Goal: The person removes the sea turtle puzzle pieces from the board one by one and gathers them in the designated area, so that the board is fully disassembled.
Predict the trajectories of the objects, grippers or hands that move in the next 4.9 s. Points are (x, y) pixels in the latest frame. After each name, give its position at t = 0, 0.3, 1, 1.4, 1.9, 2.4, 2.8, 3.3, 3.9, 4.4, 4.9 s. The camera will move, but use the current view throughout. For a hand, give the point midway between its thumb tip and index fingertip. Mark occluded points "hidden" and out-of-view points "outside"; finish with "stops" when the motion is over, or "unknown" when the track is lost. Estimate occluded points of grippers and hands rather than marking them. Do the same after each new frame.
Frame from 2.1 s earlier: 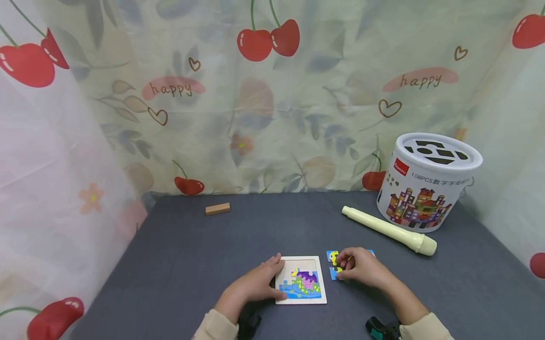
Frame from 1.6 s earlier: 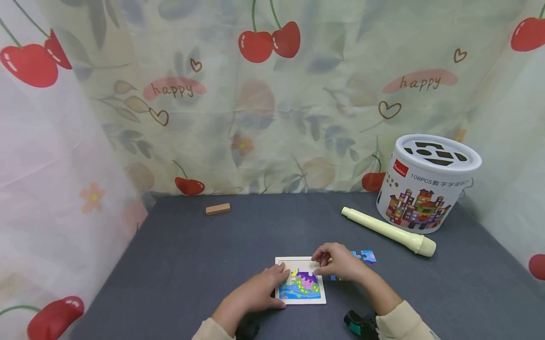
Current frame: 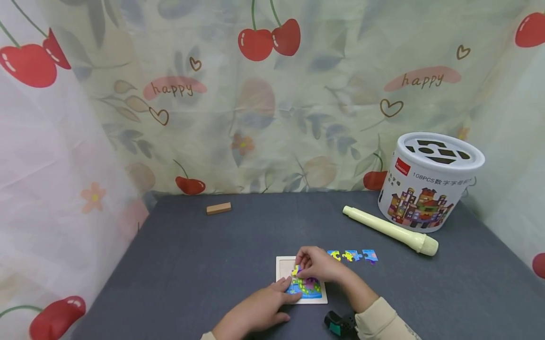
yellow, green and purple puzzle piece: (298, 279) (299, 277) (327, 272) (344, 270) (359, 271) stops
right hand: (296, 267) (297, 264) (322, 258) (339, 258) (352, 259) (352, 260) (356, 268) stops

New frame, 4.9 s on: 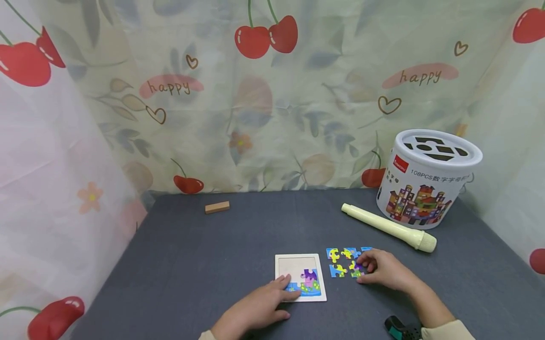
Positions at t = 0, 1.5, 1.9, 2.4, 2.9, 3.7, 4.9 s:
purple and blue puzzle edge piece: (311, 275) (308, 273) (309, 273) (311, 273) (313, 271) (354, 269) (374, 270)
right hand: (353, 268) (305, 271) (305, 268) (308, 266) (312, 261) (349, 258) (371, 261)

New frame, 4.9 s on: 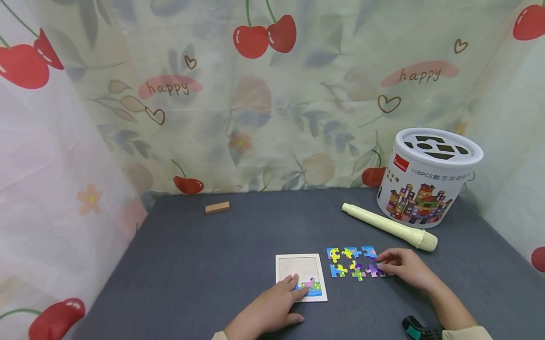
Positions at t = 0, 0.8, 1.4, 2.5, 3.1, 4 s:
left hand: (306, 300) (306, 300) (306, 300) (306, 301) (290, 278) (287, 281)
right hand: (372, 261) (374, 266) (373, 264) (376, 263) (331, 255) (286, 280)

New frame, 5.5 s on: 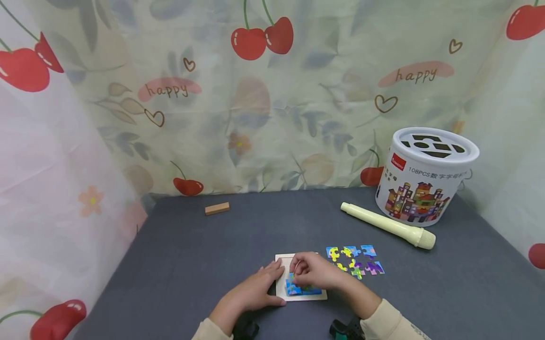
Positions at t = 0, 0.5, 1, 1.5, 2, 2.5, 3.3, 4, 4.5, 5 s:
blue puzzle corner piece: (294, 286) (323, 286) (341, 291) stops
right hand: (291, 274) (319, 273) (336, 277) (341, 288) (341, 287) (341, 286) (338, 282) (340, 286) (336, 283) (313, 276)

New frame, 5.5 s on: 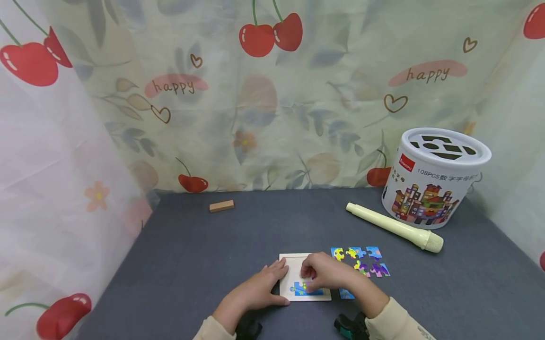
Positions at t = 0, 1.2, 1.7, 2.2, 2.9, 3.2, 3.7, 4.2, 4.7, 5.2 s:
blue and green puzzle edge piece: (301, 289) (300, 288) (302, 286) (315, 286) (345, 285) (356, 286) (367, 289) stops
right hand: (304, 280) (304, 282) (305, 277) (316, 274) (345, 275) (356, 276) (367, 277) (366, 280) (367, 282) (368, 287)

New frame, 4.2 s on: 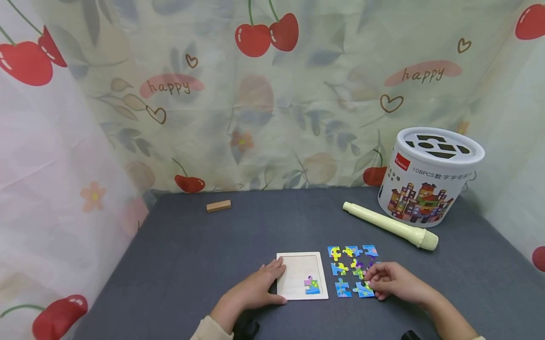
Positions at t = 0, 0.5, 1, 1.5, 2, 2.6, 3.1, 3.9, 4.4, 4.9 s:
right hand: (362, 279) (364, 280) (365, 285) (365, 285) (365, 285) (365, 285) (357, 273) (318, 271) (307, 276) (308, 285)

